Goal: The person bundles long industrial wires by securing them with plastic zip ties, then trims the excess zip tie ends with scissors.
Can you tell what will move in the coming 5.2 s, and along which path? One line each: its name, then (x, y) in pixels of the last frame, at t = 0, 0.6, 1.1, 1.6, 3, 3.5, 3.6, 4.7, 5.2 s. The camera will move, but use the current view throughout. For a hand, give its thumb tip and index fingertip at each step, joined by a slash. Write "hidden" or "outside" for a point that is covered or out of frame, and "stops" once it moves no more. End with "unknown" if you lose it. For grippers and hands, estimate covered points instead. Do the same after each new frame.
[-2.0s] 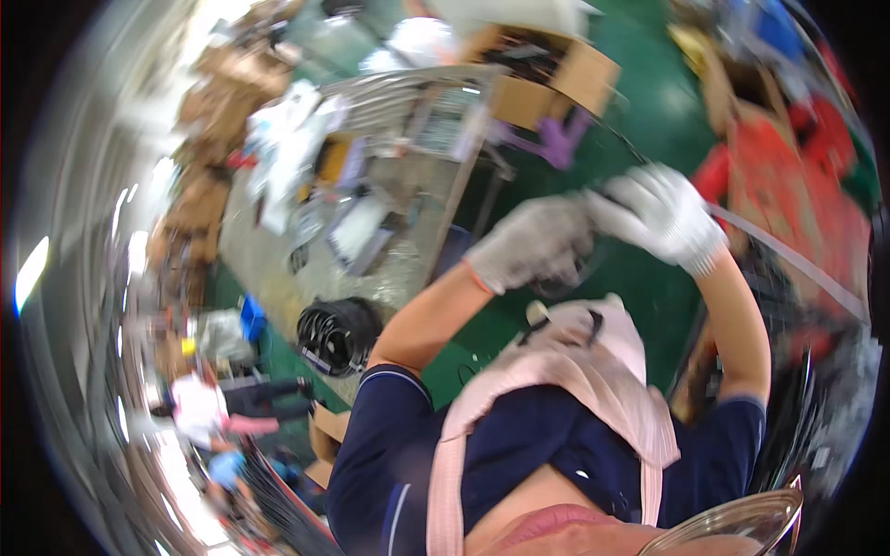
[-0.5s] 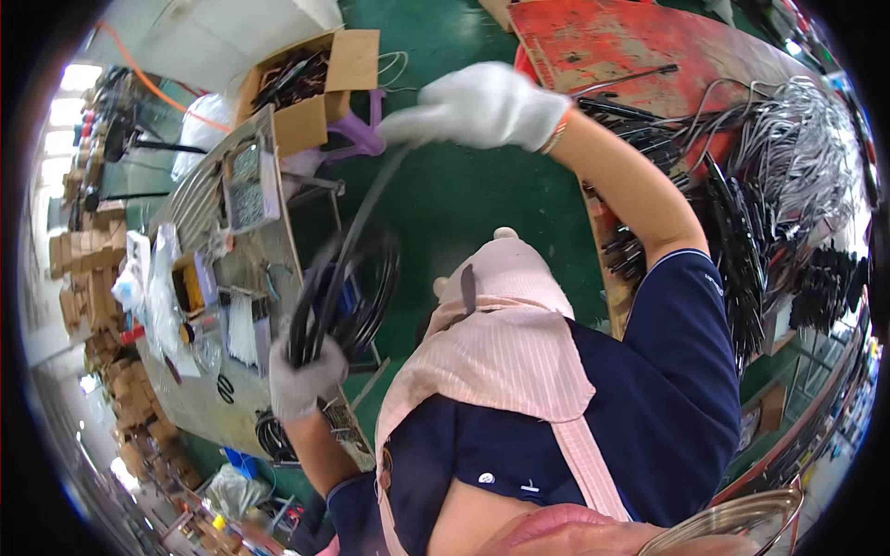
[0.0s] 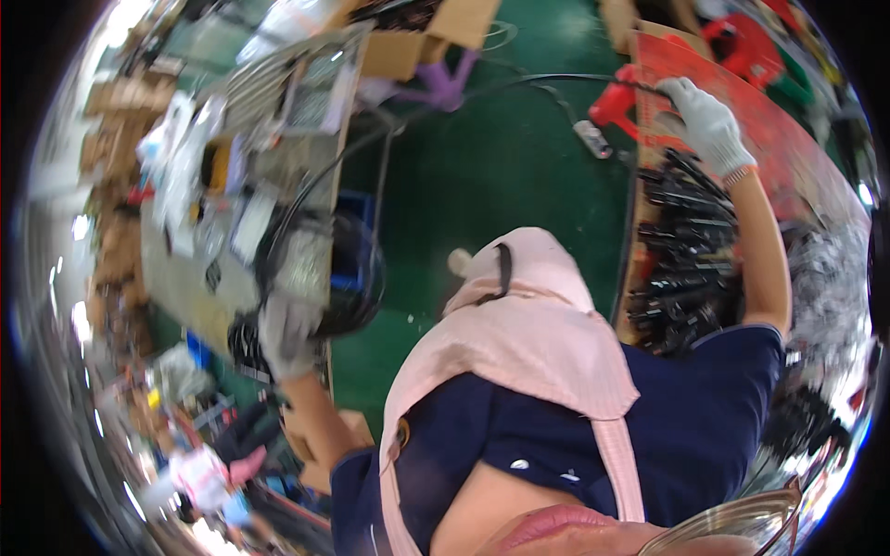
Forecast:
black cable: (323, 271) (408, 232) (378, 258) (371, 325) (279, 275) (286, 298) (298, 298) (315, 352) (351, 397)
white zip tie: hidden hidden hidden hidden hidden hidden hidden (318, 370) (362, 400)
left hand: (270, 302)/(286, 307) (373, 249)/(408, 238) (371, 312)/(380, 306) (378, 317)/(381, 321) (295, 287)/(278, 282) (297, 294)/(301, 302) (308, 300)/(314, 309) (318, 356)/(333, 356) (358, 397)/(371, 395)
right hand: (668, 110)/(668, 96) (406, 216)/(388, 195) (539, 65)/(508, 51) (489, 132)/(472, 123) (299, 277)/(273, 275) (278, 282)/(266, 293) (279, 276)/(271, 284) (312, 337)/(305, 345) (356, 384)/(358, 384)

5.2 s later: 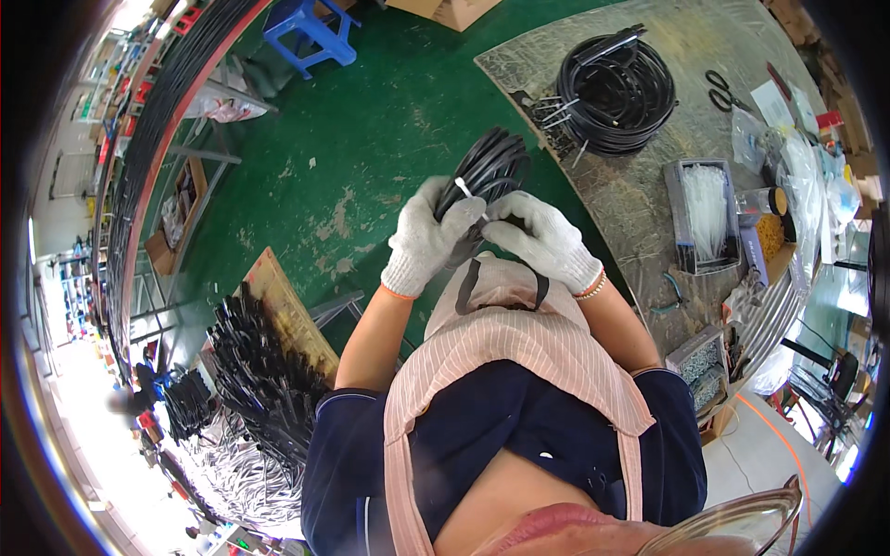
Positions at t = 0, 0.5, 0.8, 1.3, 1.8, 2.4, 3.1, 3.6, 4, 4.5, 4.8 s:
black cable: (484, 188) (483, 196) (483, 188) (492, 190) (496, 204) (499, 207) (500, 207) (495, 203) (490, 232) (490, 239) (464, 233)
white zip tie: (470, 199) (435, 168) (467, 170) (471, 167) (500, 194) (507, 209) (515, 203) (508, 201) (489, 206) (471, 212) (462, 214)
left hand: (477, 204)/(468, 200) (445, 187)/(448, 171) (476, 223)/(462, 174) (475, 210)/(465, 163) (493, 233)/(486, 171) (499, 241)/(490, 175) (494, 239)/(490, 175) (493, 230)/(494, 185) (497, 227)/(483, 180) (499, 226)/(484, 200) (463, 226)/(454, 202)
right hand: (492, 228)/(490, 214) (482, 213)/(478, 212) (504, 211)/(491, 211) (522, 201)/(503, 192) (519, 203)/(515, 184) (522, 215)/(528, 182) (527, 213)/(531, 181) (514, 201)/(505, 180) (501, 195)/(502, 186) (498, 187)/(493, 188) (486, 222)/(479, 218)

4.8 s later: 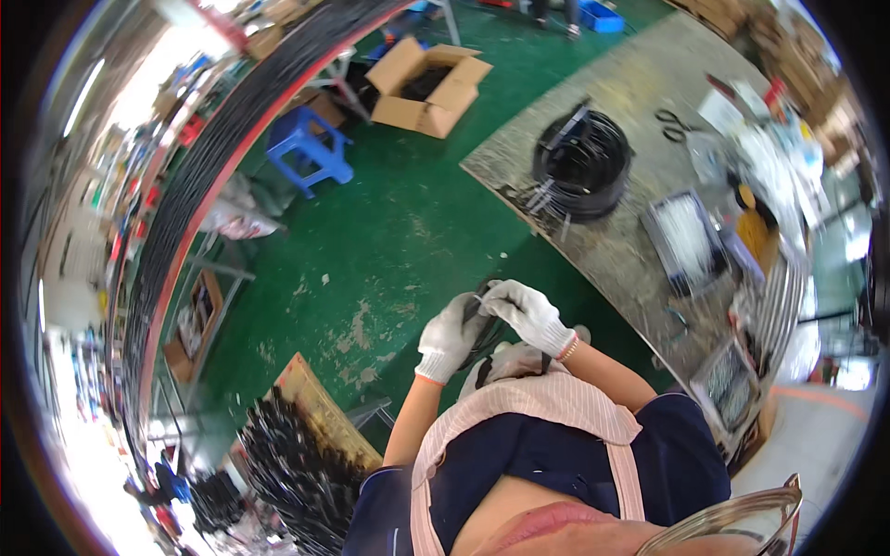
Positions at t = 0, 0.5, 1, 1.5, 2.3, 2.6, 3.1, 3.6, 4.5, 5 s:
black cable: (483, 320) (584, 160) (605, 133) (616, 115) (602, 147) (604, 159) (627, 223) stops
white zip tie: (480, 297) (499, 200) (560, 191) (566, 176) (566, 176) (566, 176) hidden hidden hidden hidden
black cable: hidden hidden hidden hidden hidden hidden hidden outside (608, 433) (597, 500)
left hand: (481, 313)/(470, 293) (513, 224)/(491, 195) (541, 195)/(537, 201) (537, 204)/(515, 199) (577, 162)/(604, 121) (586, 141)/(609, 105) (634, 287)/(672, 269) (610, 429)/(642, 441) (654, 376)/(681, 382) (585, 489)/(583, 492)
right hand: (500, 304)/(493, 302) (579, 236)/(550, 225) (611, 158)/(637, 145) (611, 166)/(636, 143) (584, 162)/(619, 130) (578, 192)/(609, 179) (473, 533)/(478, 551) outside (654, 379)/(641, 389) (582, 521)/(590, 525)

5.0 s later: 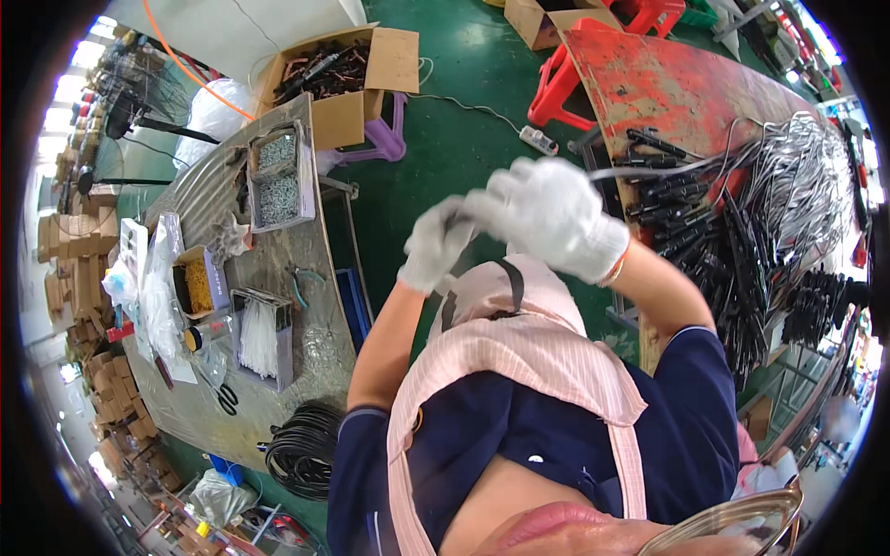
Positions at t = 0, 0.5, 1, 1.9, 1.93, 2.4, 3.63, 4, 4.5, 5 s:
black cable: (466, 215) (409, 111) (372, 249) (466, 204) (471, 205) (389, 352) (366, 380) (381, 212) (463, 234) (374, 286)
left hand: (474, 223)/(479, 215) (330, 169)/(400, 167) (315, 273)/(307, 235) (382, 148)/(449, 179) (384, 149)/(452, 183) (243, 459)/(282, 464) (230, 507)/(264, 492) (283, 212)/(337, 224) (363, 191)/(416, 184) (274, 344)/(301, 350)
right hand: (494, 225)/(489, 211) (539, 82)/(515, 57) (568, 195)/(553, 182) (456, 133)/(443, 118) (459, 134)/(443, 118) (708, 96)/(700, 72) (649, 60)/(639, 41) (588, 213)/(566, 197) (447, 191)/(399, 179) (629, 140)/(615, 132)

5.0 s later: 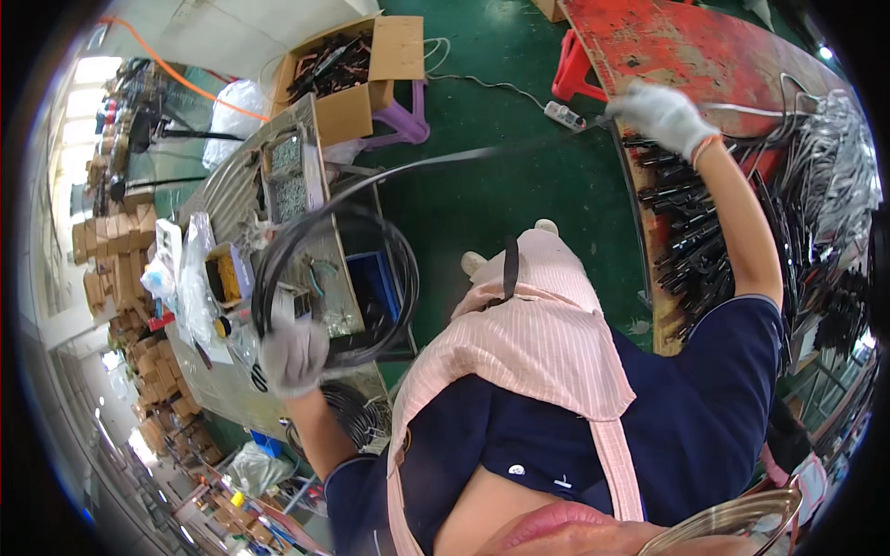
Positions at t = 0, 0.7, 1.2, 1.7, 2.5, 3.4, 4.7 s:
black cable: (337, 285) (383, 216) (404, 238) (318, 287) (383, 243) (371, 343) (302, 356)
left hand: (262, 333)/(280, 339) (342, 217)/(377, 229) (354, 287)/(370, 291) (295, 333)/(301, 323) (381, 283)/(392, 268) (392, 345)/(393, 329) (333, 358)/(325, 363)
right hand: (637, 115)/(620, 106) (407, 205)/(382, 190) (458, 155)/(405, 170) (574, 153)/(566, 147) (383, 229)/(362, 209) (418, 331)/(400, 336) (304, 352)/(286, 355)

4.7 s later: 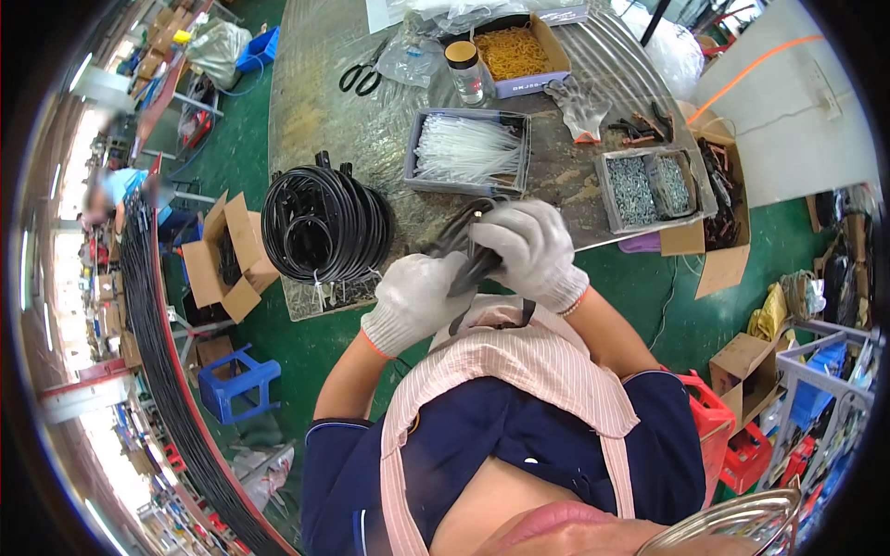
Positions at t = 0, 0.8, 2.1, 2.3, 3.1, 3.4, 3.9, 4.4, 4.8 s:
black cable: (470, 247) (438, 293) (398, 310) (394, 291) (390, 274) (397, 280) (406, 275) (426, 289) (445, 272)
white zip tie: hidden hidden hidden (415, 296) (372, 285) (387, 278) (385, 269) (421, 268) (446, 267)
left hand: (473, 294)/(458, 274) (437, 317)/(422, 321) (392, 324)/(366, 331) (394, 310)/(363, 314) (409, 301)/(372, 275) (420, 300)/(372, 264) (432, 295)/(387, 266) (427, 285)/(384, 261) (445, 265)/(423, 257)
right hand: (482, 260)/(481, 240) (475, 210)/(461, 193) (457, 180)/(453, 176) (444, 277)/(439, 279) (409, 276)/(398, 280) (402, 274)/(391, 267) (392, 269)/(385, 250) (396, 276)/(386, 267) (384, 238)/(380, 232)

